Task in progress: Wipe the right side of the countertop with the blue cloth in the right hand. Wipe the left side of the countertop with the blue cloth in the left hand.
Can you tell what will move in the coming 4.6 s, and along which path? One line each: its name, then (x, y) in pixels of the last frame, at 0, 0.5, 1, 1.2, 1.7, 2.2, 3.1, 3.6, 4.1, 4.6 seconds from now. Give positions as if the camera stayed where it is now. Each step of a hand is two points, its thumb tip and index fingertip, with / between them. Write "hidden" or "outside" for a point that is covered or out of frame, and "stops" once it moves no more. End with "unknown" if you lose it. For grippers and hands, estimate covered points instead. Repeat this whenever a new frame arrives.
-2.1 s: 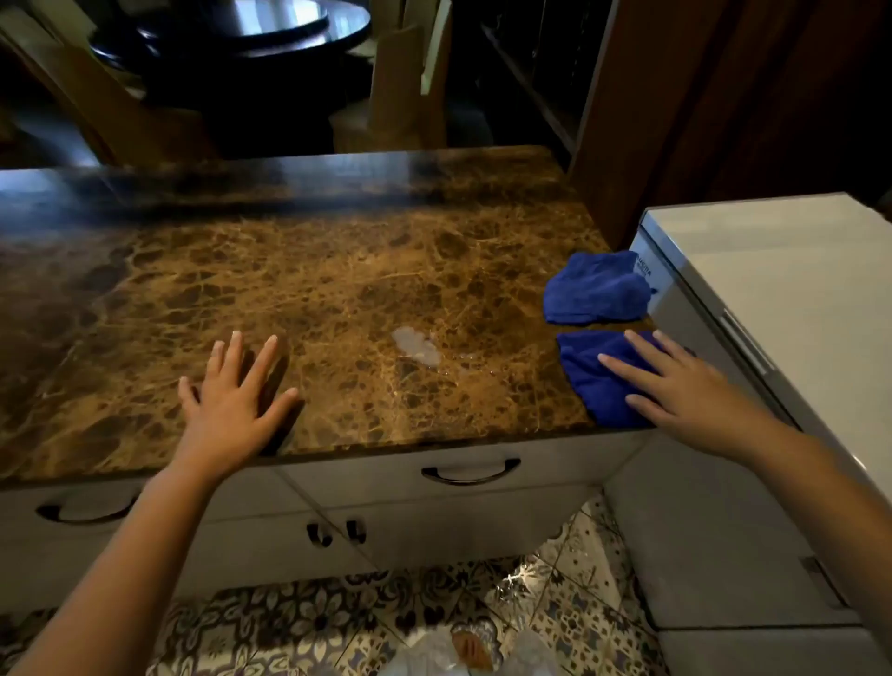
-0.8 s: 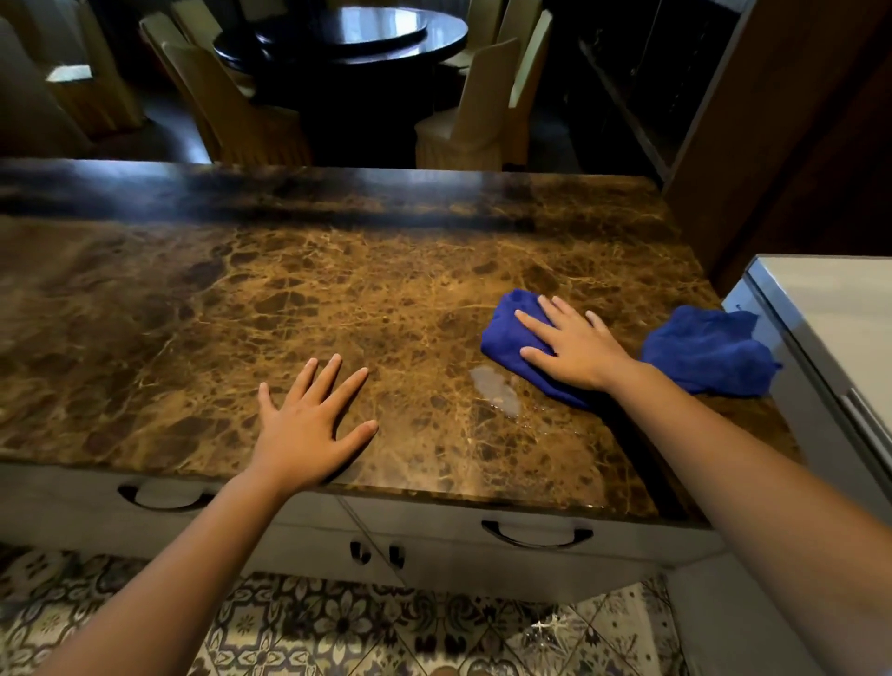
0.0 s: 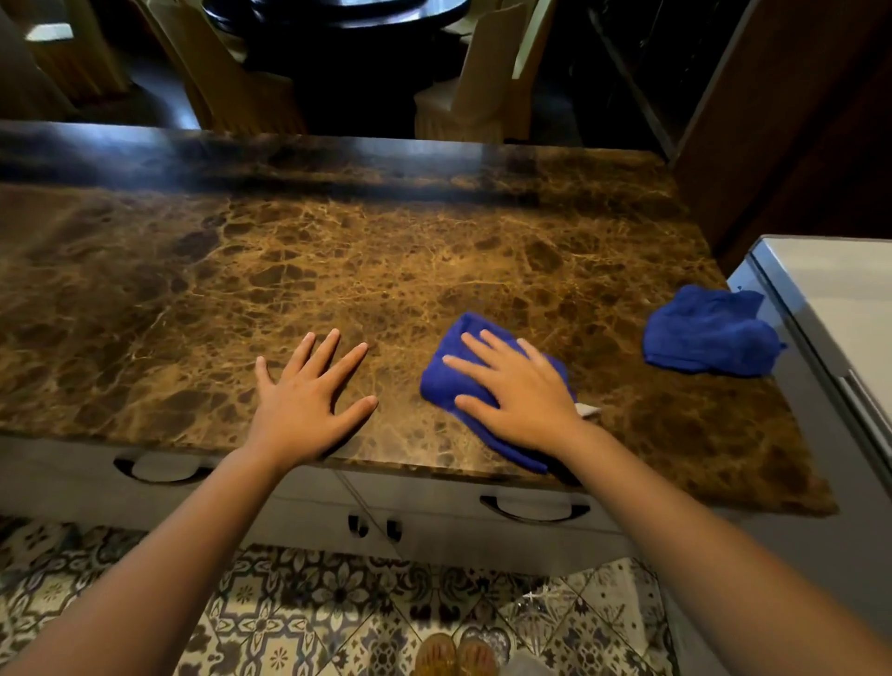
dark blue cloth: (491, 390) (516, 478) (521, 400) (523, 433) (660, 466) (731, 438) (745, 448) (755, 448) stops
lighter blue cloth: (711, 333) (711, 333) (711, 333) (711, 333) (711, 333) (711, 333) (711, 333) (729, 327) (724, 328) (581, 285)
left hand: (374, 393)/(364, 339) (373, 394)/(363, 340) (375, 392)/(365, 339) (374, 394)/(364, 340) (374, 395)/(362, 338) (375, 393)/(363, 339) (381, 388)/(369, 335) (704, 344)/(727, 301) (717, 338)/(710, 327) (562, 301)/(564, 279)
right hand: (456, 397)/(445, 355) (493, 454)/(469, 416) (514, 415)/(507, 374) (524, 443)/(506, 417) (673, 465)/(646, 422) (684, 414)/(704, 385) (686, 436)/(690, 385) (689, 437)/(688, 393) (683, 437)/(684, 392) (638, 413)/(631, 359)

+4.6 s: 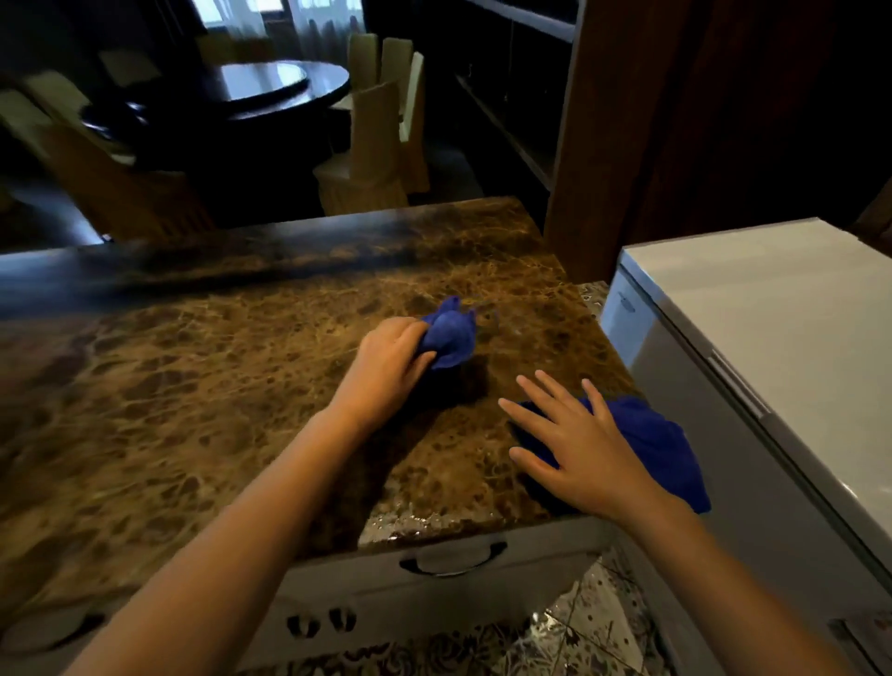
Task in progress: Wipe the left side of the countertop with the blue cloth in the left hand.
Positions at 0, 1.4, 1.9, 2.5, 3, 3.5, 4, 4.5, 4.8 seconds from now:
lighter blue cloth: (445, 336) (307, 361) (354, 485) (285, 506) (302, 356) (406, 409) (435, 536) (303, 429) (311, 388)
left hand: (431, 354)/(430, 333) (335, 371)/(332, 342) (381, 529)/(384, 458) (293, 531)/(286, 463) (337, 364)/(304, 335) (430, 442)/(425, 384) (443, 596)/(456, 523) (321, 451)/(309, 394) (332, 394)/(319, 366)
right hand: (510, 445)/(500, 395) (538, 442)/(532, 409) stops

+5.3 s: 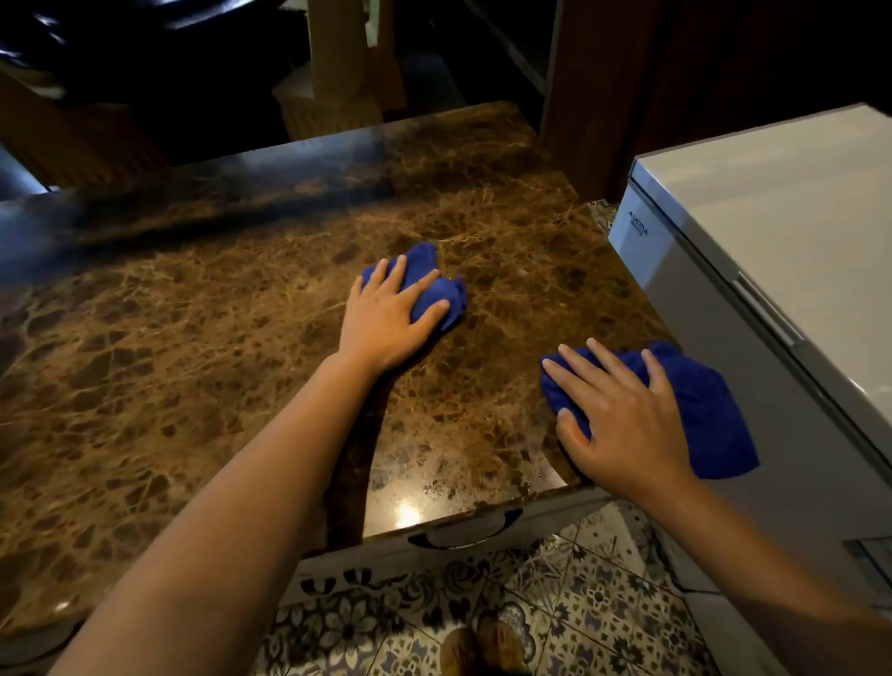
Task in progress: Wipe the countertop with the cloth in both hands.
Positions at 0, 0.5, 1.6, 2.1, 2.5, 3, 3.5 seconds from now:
lighter blue cloth: (417, 289) (517, 456) (430, 516) (528, 288) (576, 296) (604, 287) (593, 292)
left hand: (442, 302)/(435, 270) (546, 499)/(555, 427) (431, 520)/(432, 443) (527, 306)/(523, 262) (563, 307)/(571, 251) (579, 322)/(598, 272) (441, 304)/(435, 252)
right hand: (559, 406)/(547, 363) (569, 390)/(548, 355) (584, 386)/(566, 352) (583, 390)/(568, 353) (586, 395)/(571, 360) (585, 394)/(570, 351) (584, 394)/(569, 351)

